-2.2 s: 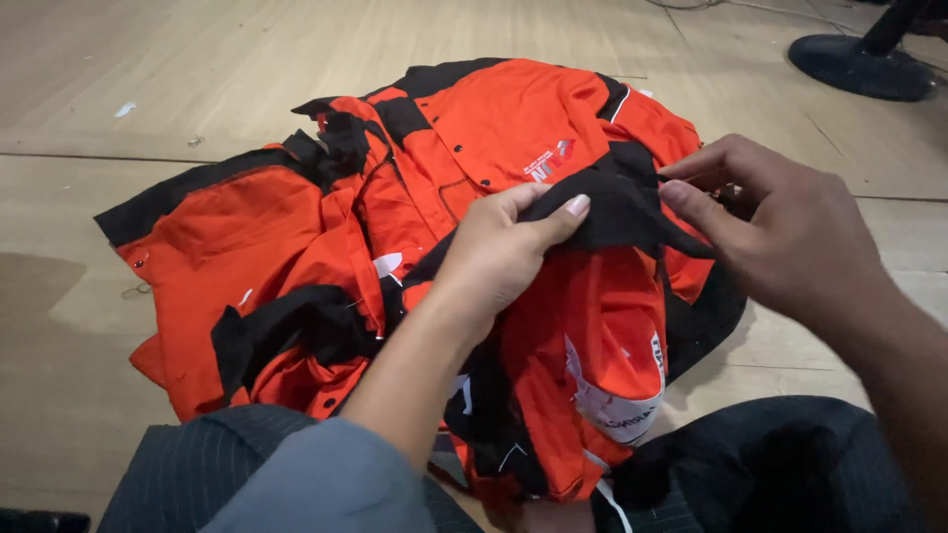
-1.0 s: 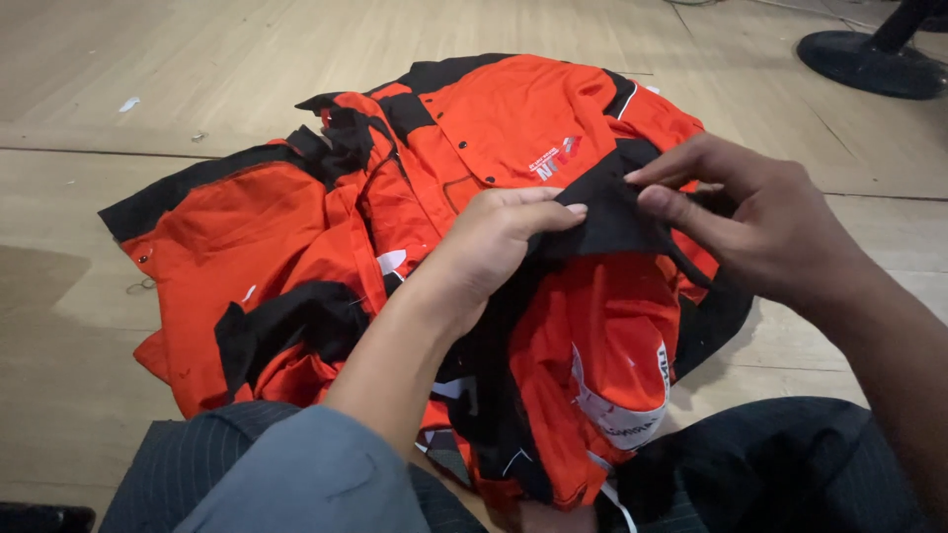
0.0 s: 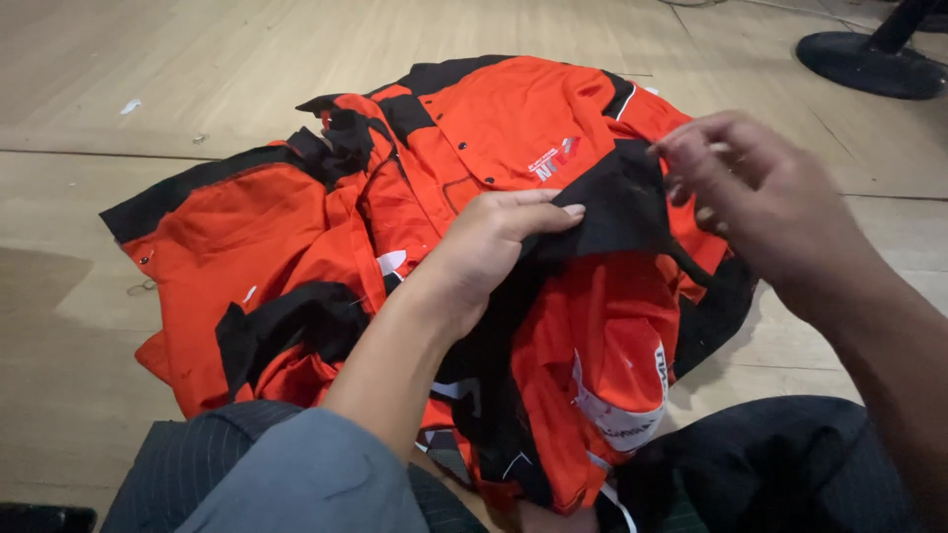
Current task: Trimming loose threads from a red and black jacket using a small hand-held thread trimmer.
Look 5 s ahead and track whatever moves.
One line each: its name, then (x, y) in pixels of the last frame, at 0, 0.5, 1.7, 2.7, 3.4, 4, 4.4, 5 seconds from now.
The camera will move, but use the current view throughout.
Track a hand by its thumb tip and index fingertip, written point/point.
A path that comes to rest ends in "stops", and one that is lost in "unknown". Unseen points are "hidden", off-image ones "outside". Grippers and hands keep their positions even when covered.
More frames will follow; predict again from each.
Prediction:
red and black jacket: (570, 335) (570, 327) (589, 324) (590, 335) (593, 336) (594, 338) (586, 334) (586, 332)
small black thread snips: (711, 160) (774, 127) (810, 125) (781, 138) (719, 199) (734, 191) (792, 161) (804, 154)
left hand: (565, 217)/(588, 222) (580, 241)/(591, 197) (593, 190)/(589, 193) (600, 212)/(633, 172) (612, 217)/(638, 183) (609, 220)/(635, 186) (580, 200)/(609, 173) (570, 197)/(604, 168)
right hand: (660, 181)/(653, 166) (703, 147)/(734, 180) (729, 161)/(741, 142) (716, 149)/(716, 167) (687, 209)/(695, 206) (680, 206)/(699, 188) (712, 188)/(728, 215) (735, 158)/(727, 192)

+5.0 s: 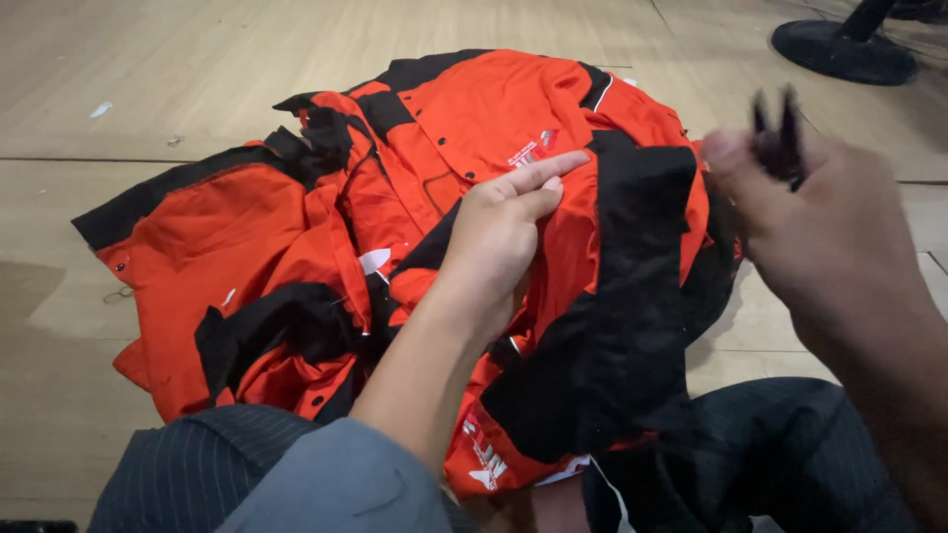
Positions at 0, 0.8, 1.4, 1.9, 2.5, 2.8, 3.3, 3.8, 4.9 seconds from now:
small black thread snips: (779, 142) (755, 159) (684, 235) (684, 236) (700, 223) (685, 226) (746, 214) (723, 218) (735, 212)
left hand: (551, 190)/(584, 160) (584, 193)/(596, 215) (587, 187)/(587, 198) (588, 189)/(593, 201) (595, 196)/(599, 205) (599, 199)/(602, 204) (587, 192)/(596, 186) (607, 202)/(626, 162) (584, 211)/(581, 208)
right hand: (712, 147)/(706, 182) (701, 162)/(689, 167) (640, 239)/(655, 215) (643, 241)/(654, 221) (659, 221)/(669, 215) (625, 227)/(652, 203) (677, 197)/(699, 218) (655, 228)/(655, 219) (673, 201)/(685, 227)

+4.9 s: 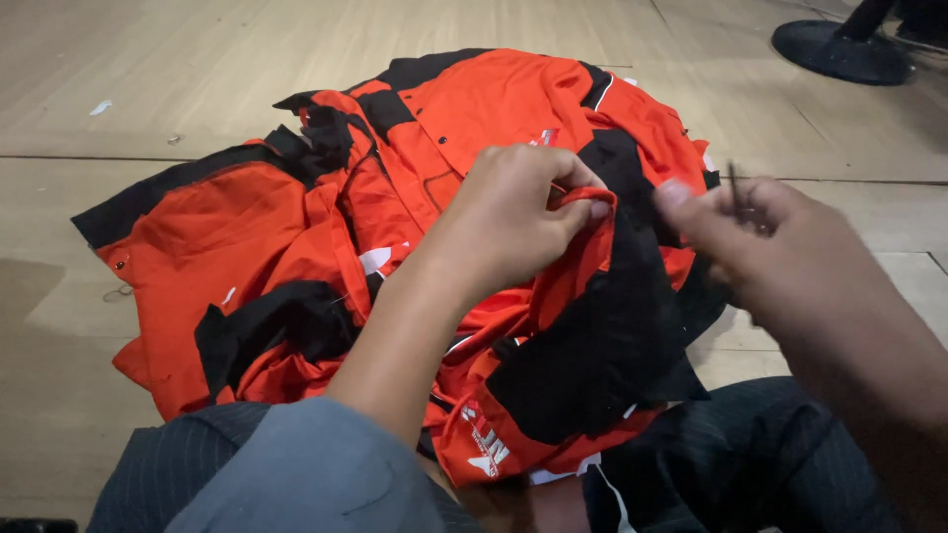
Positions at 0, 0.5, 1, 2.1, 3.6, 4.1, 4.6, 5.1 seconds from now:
red and black jacket: (563, 333) (562, 336) (563, 337) (570, 330) (571, 327) (578, 357) (545, 337) (546, 346)
small black thread snips: (744, 210) (672, 241) (666, 231) (744, 182) (741, 179) (721, 213) (739, 119) (706, 193)
left hand: (591, 208)/(588, 205) (594, 214)/(592, 211) (596, 216)/(601, 208) (581, 167)/(574, 153) (601, 179)/(593, 187) (651, 201)/(572, 210) (596, 249)/(604, 208) (602, 249)/(594, 244)
right hand: (681, 198)/(692, 225) (643, 243)/(653, 234) (639, 239)/(637, 244) (694, 150)/(685, 198) (690, 149)/(683, 213) (698, 155)/(683, 190) (658, 191)/(638, 172) (650, 236)/(628, 235)

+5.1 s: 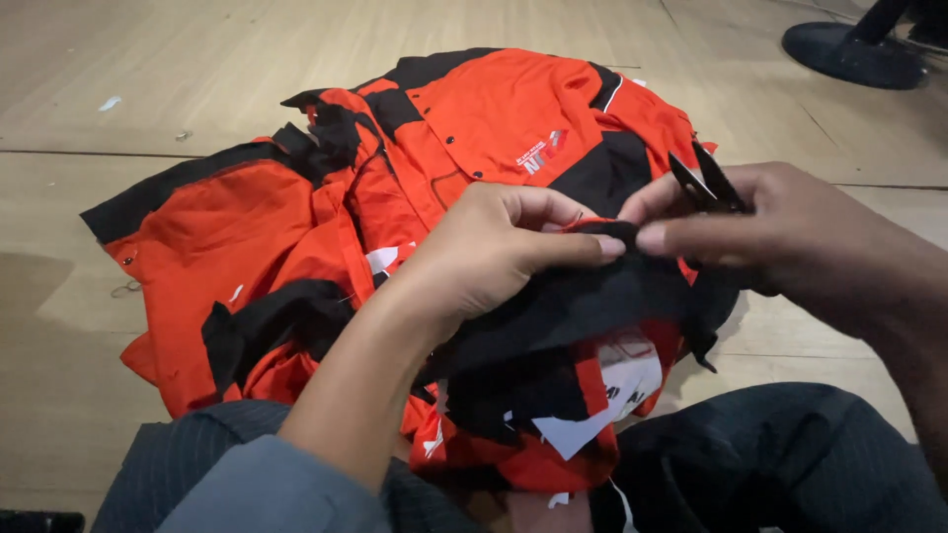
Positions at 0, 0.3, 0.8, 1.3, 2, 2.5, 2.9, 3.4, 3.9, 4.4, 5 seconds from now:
small black thread snips: (715, 195) (734, 166) (718, 221) (714, 215) (712, 229) (714, 232) (713, 234) (708, 228) (740, 192) (696, 211) (718, 216)
left hand: (609, 251)/(601, 246) (612, 252)/(602, 263) (597, 252)/(599, 255) (604, 259)/(603, 259) (603, 264)/(604, 261) (604, 267)/(604, 264) (607, 273)/(608, 270) (604, 269)/(610, 268) (609, 270)/(608, 273) (620, 254)/(582, 274) (601, 270)/(601, 264)
right hand: (658, 238)/(635, 237) (664, 194)/(656, 205) (672, 249)/(658, 247) (658, 241)/(657, 249) (666, 246)/(653, 263) (662, 253)/(651, 270) (660, 255)/(655, 272) (663, 258)/(647, 252) (676, 220)/(663, 216) (645, 237)/(627, 238) (676, 215)/(658, 230)

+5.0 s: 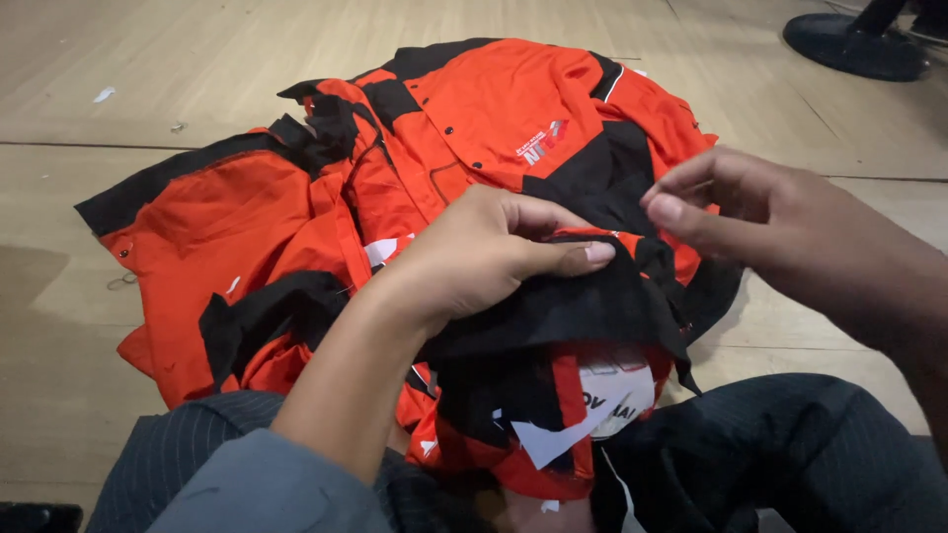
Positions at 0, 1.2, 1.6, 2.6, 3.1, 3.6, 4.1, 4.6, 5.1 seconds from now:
red and black jacket: (548, 352) (547, 353) (546, 355) (546, 354) (568, 345) (563, 355) (562, 351) (547, 362) (549, 360)
small black thread snips: (718, 207) (694, 235) (696, 238) (728, 177) (713, 187) (766, 120) (738, 187) (739, 153) (696, 201)
left hand: (599, 262)/(599, 256) (604, 262)/(602, 257) (604, 269)/(602, 265) (621, 275)/(584, 275) (585, 244)/(576, 291) (604, 245)/(578, 261) (588, 225)/(570, 241) (631, 285)/(597, 224) (614, 275)/(564, 265)
right hand: (676, 206)/(657, 222) (641, 253)/(635, 268) (644, 256)/(642, 275) (681, 178)/(673, 226) (674, 198)/(653, 222) (701, 128)/(698, 149) (666, 221)/(658, 223) (686, 164)/(679, 207) (638, 275)/(653, 264)

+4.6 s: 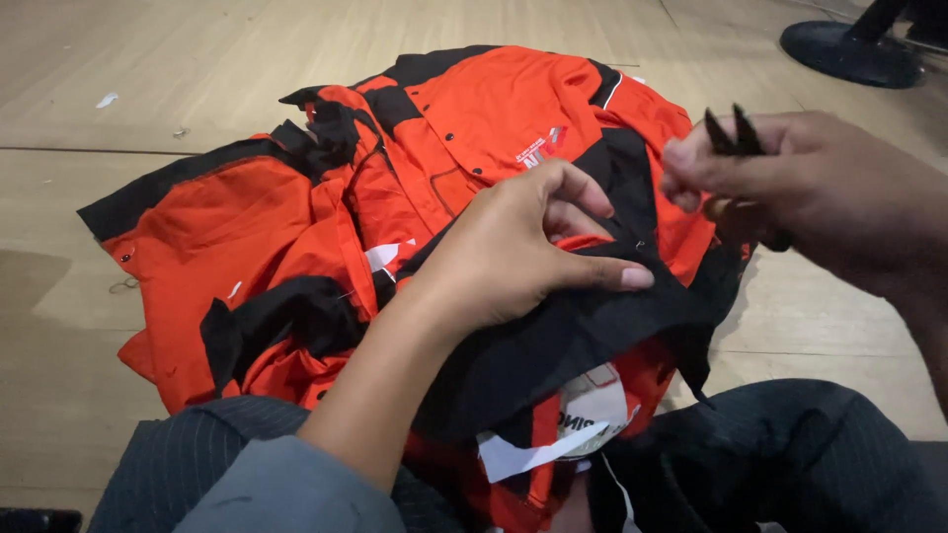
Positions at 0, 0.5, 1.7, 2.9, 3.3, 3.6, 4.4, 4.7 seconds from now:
small black thread snips: (739, 155) (697, 203) (700, 170) (669, 190) (684, 179) (696, 146) (702, 194) (697, 195)
left hand: (635, 286)/(599, 226) (617, 276)/(568, 266) (608, 289)/(575, 237) (606, 280)/(566, 227) (613, 255)/(578, 219) (625, 238)/(608, 219) (614, 166)/(592, 185) (604, 162)/(587, 180)
right hand: (687, 167)/(680, 209) (641, 276)/(655, 266) (654, 190)/(645, 224) (620, 234)/(611, 245) (633, 192)/(621, 205) (650, 158)/(639, 167) (651, 232)/(651, 238) (653, 223)/(650, 228)

